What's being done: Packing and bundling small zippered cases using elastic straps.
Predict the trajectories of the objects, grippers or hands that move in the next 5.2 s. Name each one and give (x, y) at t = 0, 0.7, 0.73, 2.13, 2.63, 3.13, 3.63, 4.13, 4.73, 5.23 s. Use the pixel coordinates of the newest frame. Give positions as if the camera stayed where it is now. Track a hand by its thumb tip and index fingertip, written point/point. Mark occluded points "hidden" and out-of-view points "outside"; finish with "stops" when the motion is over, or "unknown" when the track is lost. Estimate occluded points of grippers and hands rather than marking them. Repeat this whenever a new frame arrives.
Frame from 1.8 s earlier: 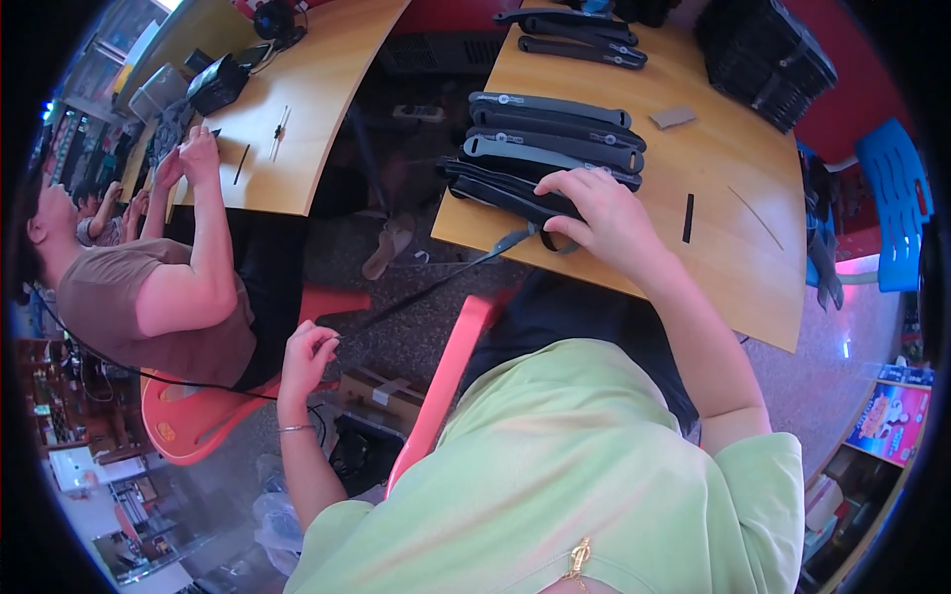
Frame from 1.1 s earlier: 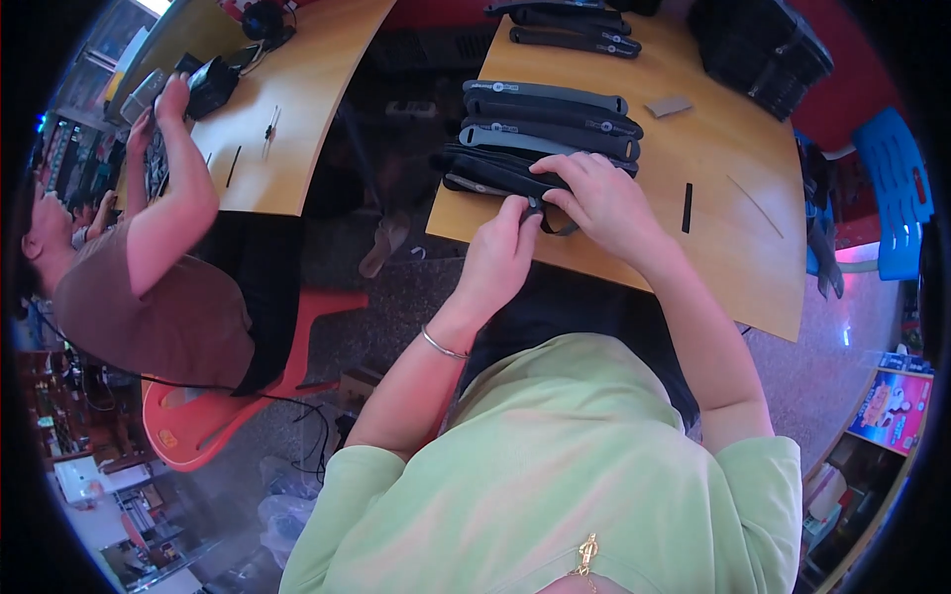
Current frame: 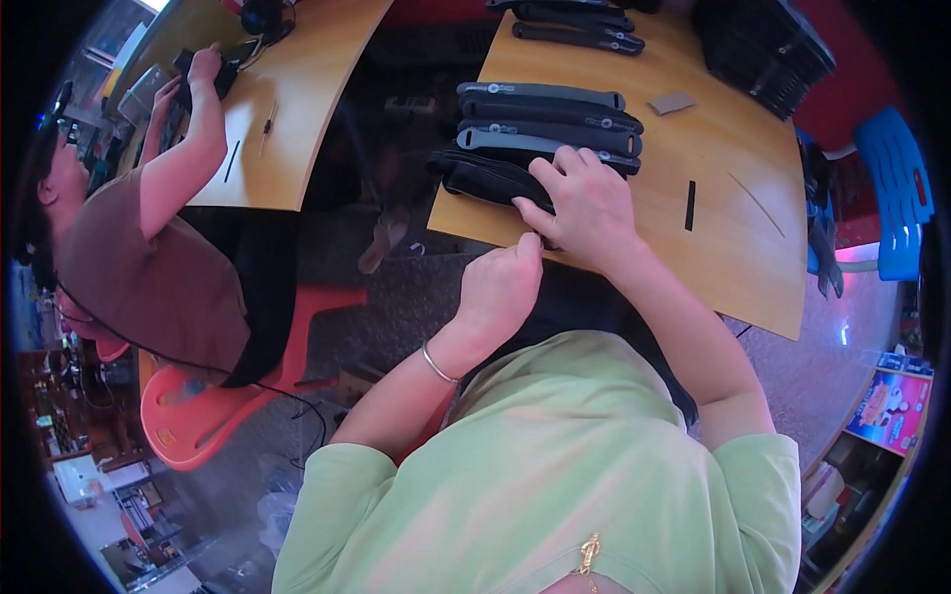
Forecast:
large bundle of black and grey straps: (538, 144) (538, 144) (538, 144) (548, 124) (547, 136) (551, 117) stops
long thin black binding strip: (541, 242) (454, 333) (466, 308) hidden hidden hidden hidden hidden hidden hidden
grey strap with logo: hidden hidden hidden hidden hidden (597, 211) (533, 243) (527, 176) (575, 191) (595, 214)
thin bunch of black straps: hidden hidden hidden hidden hidden hidden hidden hidden (586, 200) (617, 206)
left hand: (537, 251)/(532, 253) (429, 342)/(433, 333) (409, 332)/(414, 324) (461, 152)/(448, 117) (469, 194)/(462, 133) (463, 196)/(453, 142) (467, 177)/(469, 156) (527, 222)/(507, 172) (583, 161)/(557, 150) (621, 165)/(595, 146)
right hand: (529, 198)/(548, 171) (538, 167)/(561, 142) (537, 168)/(560, 143) (554, 197)/(557, 148) (555, 213)/(551, 164) (485, 189)/(492, 164) (487, 253)/(475, 224) (530, 192)/(532, 145) (581, 166)/(566, 135) (636, 126)/(608, 128)

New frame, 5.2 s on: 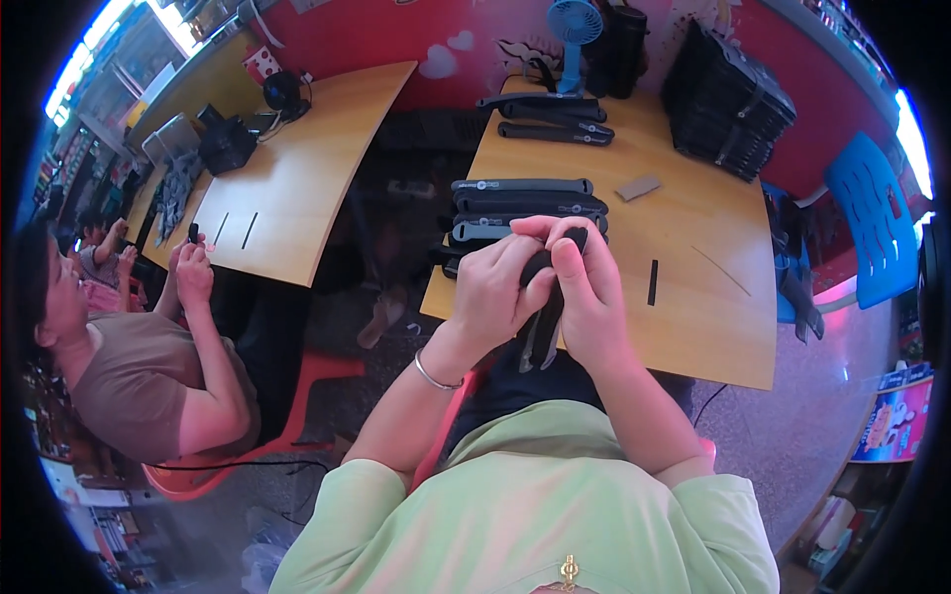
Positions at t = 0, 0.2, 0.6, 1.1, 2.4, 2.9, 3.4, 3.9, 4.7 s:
grey strap with logo: (538, 304) (518, 275) (474, 268) (675, 177) (541, 109) (541, 109) (541, 109) (541, 109) hidden
thin bunch of black straps: (556, 297) (561, 268) (665, 250) (557, 161) (554, 140) stops
small stack of black straps: hidden hidden hidden hidden hidden (574, 291) (569, 283) (554, 276) (582, 109)
left hand: (562, 262)/(544, 247) (470, 216)/(489, 225) (391, 212)/(416, 216) (466, 238)/(457, 216) (473, 267)/(447, 226) (450, 266)/(447, 253) (462, 262)/(459, 256) (454, 254)/(451, 249) (456, 277)/(452, 264)
right hand: (567, 233)/(548, 235) (641, 200)/(606, 212) (687, 212)/(675, 185) (564, 188)/(553, 141) (503, 247)/(492, 223) (488, 289)/(478, 259) (495, 293)/(489, 271) (555, 243)/(556, 218) (554, 91)/(555, 69)

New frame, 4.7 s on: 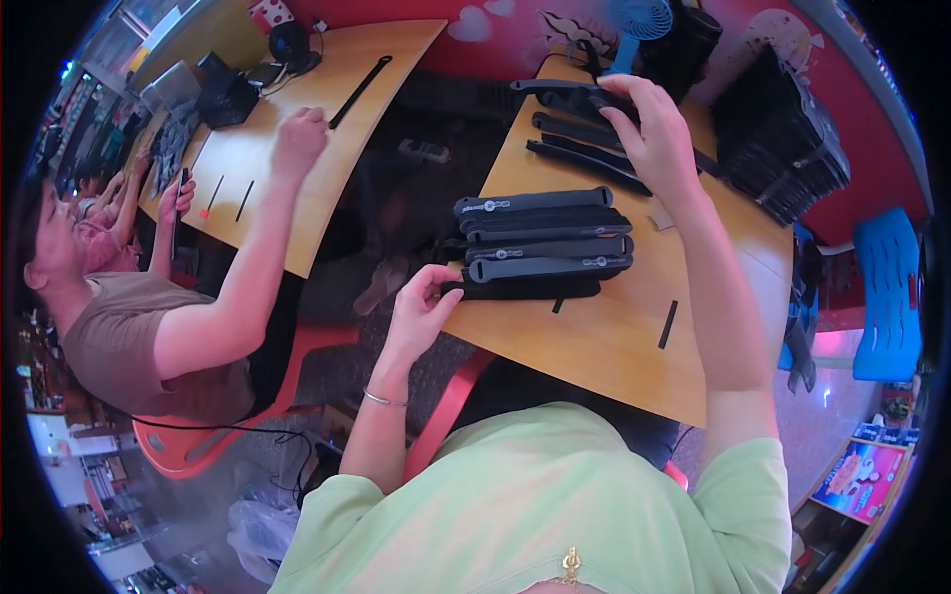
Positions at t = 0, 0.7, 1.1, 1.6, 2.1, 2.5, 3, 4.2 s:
small stack of black straps: (632, 122) (624, 154) (624, 154) (624, 154) (624, 154) (624, 154) (624, 154) (631, 148)
small stack of grey and black straps: hidden hidden hidden hidden (538, 275) (570, 231) (786, 242) (629, 130)
left hand: (464, 289)/(461, 273) (474, 294)/(463, 266) (482, 297)/(484, 253) (478, 298)/(481, 259) (483, 295)/(485, 259) (474, 294)/(471, 263) (453, 290)/(448, 256) (615, 160)/(614, 115)
right hand: (609, 107)/(616, 80) (497, 286)/(486, 253) (497, 288)/(492, 263) (499, 291)/(490, 272) (501, 283)/(495, 264) (595, 212)/(561, 210) (867, 228)/(850, 189) (709, 232)/(704, 222)

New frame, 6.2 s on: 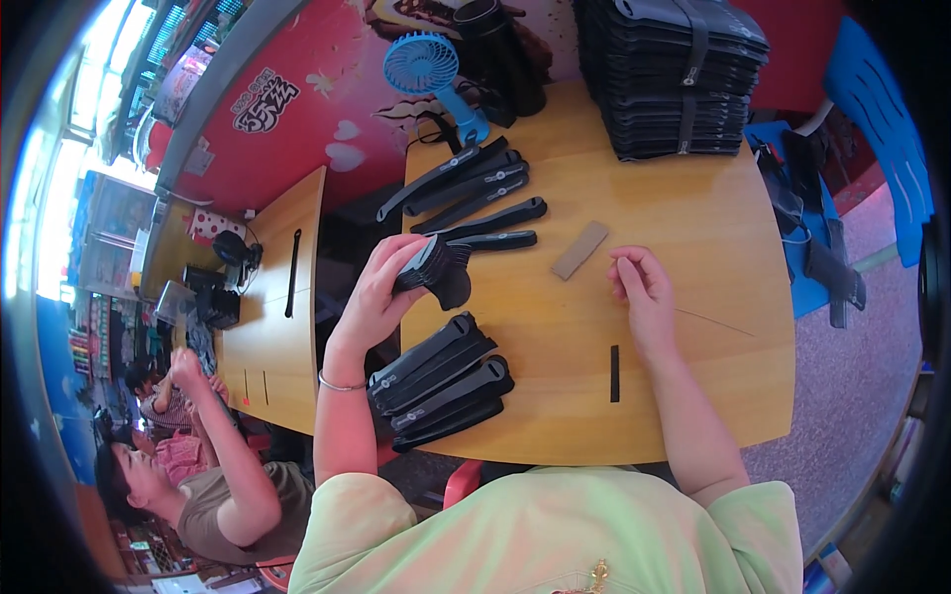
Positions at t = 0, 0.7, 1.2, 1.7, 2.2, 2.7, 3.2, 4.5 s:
small stack of grey and black straps: (435, 270) (444, 260) (460, 259) (497, 241) (499, 247) (499, 249) (493, 264) (488, 258)
left hand: (429, 289)/(435, 240) (437, 284)/(444, 242) (443, 284)/(455, 241) (478, 262)/(489, 222) (487, 268)/(487, 232) (484, 261)/(479, 233) (479, 275)/(479, 246) (472, 276)/(470, 243)
right hand: (626, 255)/(614, 250) (624, 256)/(615, 250) (619, 260)/(609, 254) (607, 267)/(600, 262) (592, 284)/(590, 274) stops

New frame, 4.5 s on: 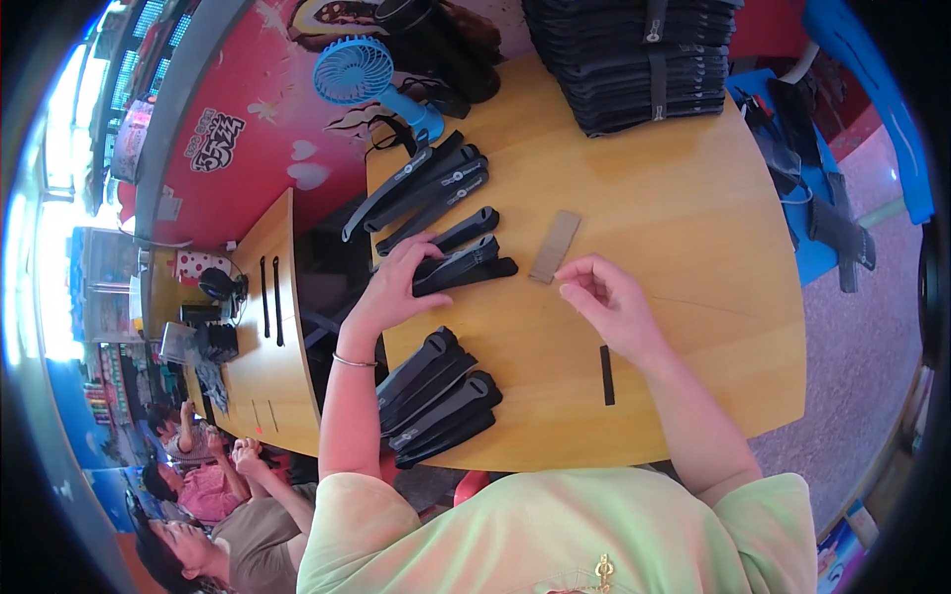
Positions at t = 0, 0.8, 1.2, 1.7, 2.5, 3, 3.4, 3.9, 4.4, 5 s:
large bundle of black and grey straps: (435, 398) (435, 398) (435, 398) (435, 398) (425, 425) (377, 443) (409, 471) (408, 493) (422, 498) (425, 497)
small stack of grey and black straps: (461, 267) (447, 281) stops
left hand: (447, 288)/(439, 254) (456, 219)/(447, 178) (456, 211)/(437, 172) (448, 436)/(397, 339) (444, 437)/(388, 379) (450, 453)/(361, 401) (470, 465)/(394, 411) (469, 473)/(403, 422) (480, 465)/(411, 425) (478, 465)/(418, 421)
right hand: (565, 284)/(566, 276) (573, 284)/(570, 274) (574, 287)/(570, 278) (557, 295)/(553, 282) (463, 432)/(471, 389) (428, 461)/(390, 423) (446, 492)/(407, 434) (442, 529)/(414, 513) (450, 553)/(432, 521) (454, 551)/(434, 524)

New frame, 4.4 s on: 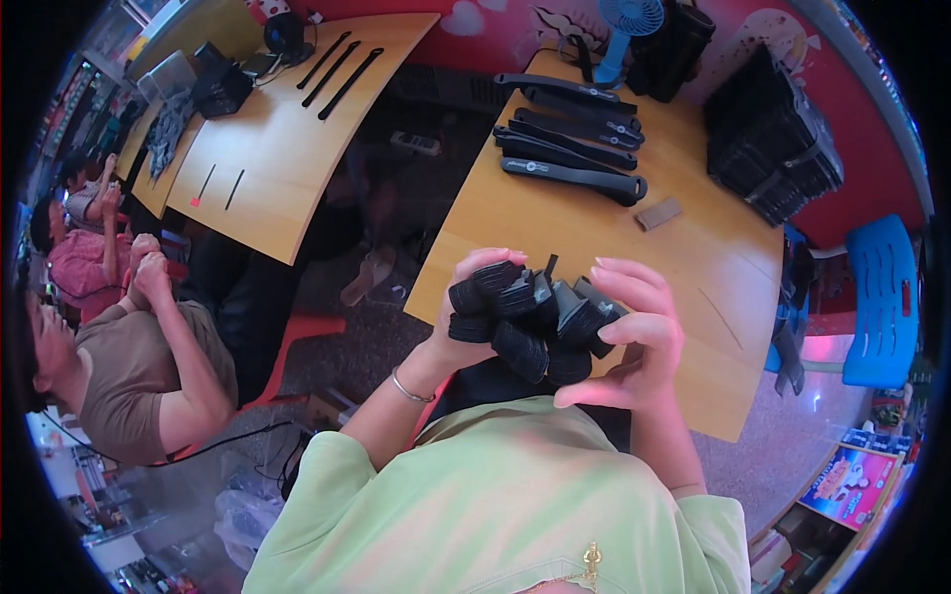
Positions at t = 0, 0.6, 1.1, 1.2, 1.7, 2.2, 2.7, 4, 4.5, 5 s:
large bundle of black and grey straps: (530, 318) (532, 317) (532, 320) (531, 318) (526, 319) (530, 317) (520, 257) (503, 239) (496, 245) (495, 244)
left hand: (539, 330)/(508, 247) (538, 328)/(511, 249) (543, 335)/(515, 255) (543, 334)/(515, 254) (543, 334)/(517, 253) (547, 337)/(525, 256) (542, 311)/(508, 239) (527, 290)/(506, 241) stops
right hand: (546, 399)/(609, 323) (551, 397)/(607, 330) (552, 402)/(546, 345) (553, 404)/(547, 346) (547, 416)/(536, 342) (529, 408)/(506, 295) (571, 304)/(591, 238) (581, 211)/(570, 201) (557, 184)/(563, 171) (562, 181)/(564, 175)

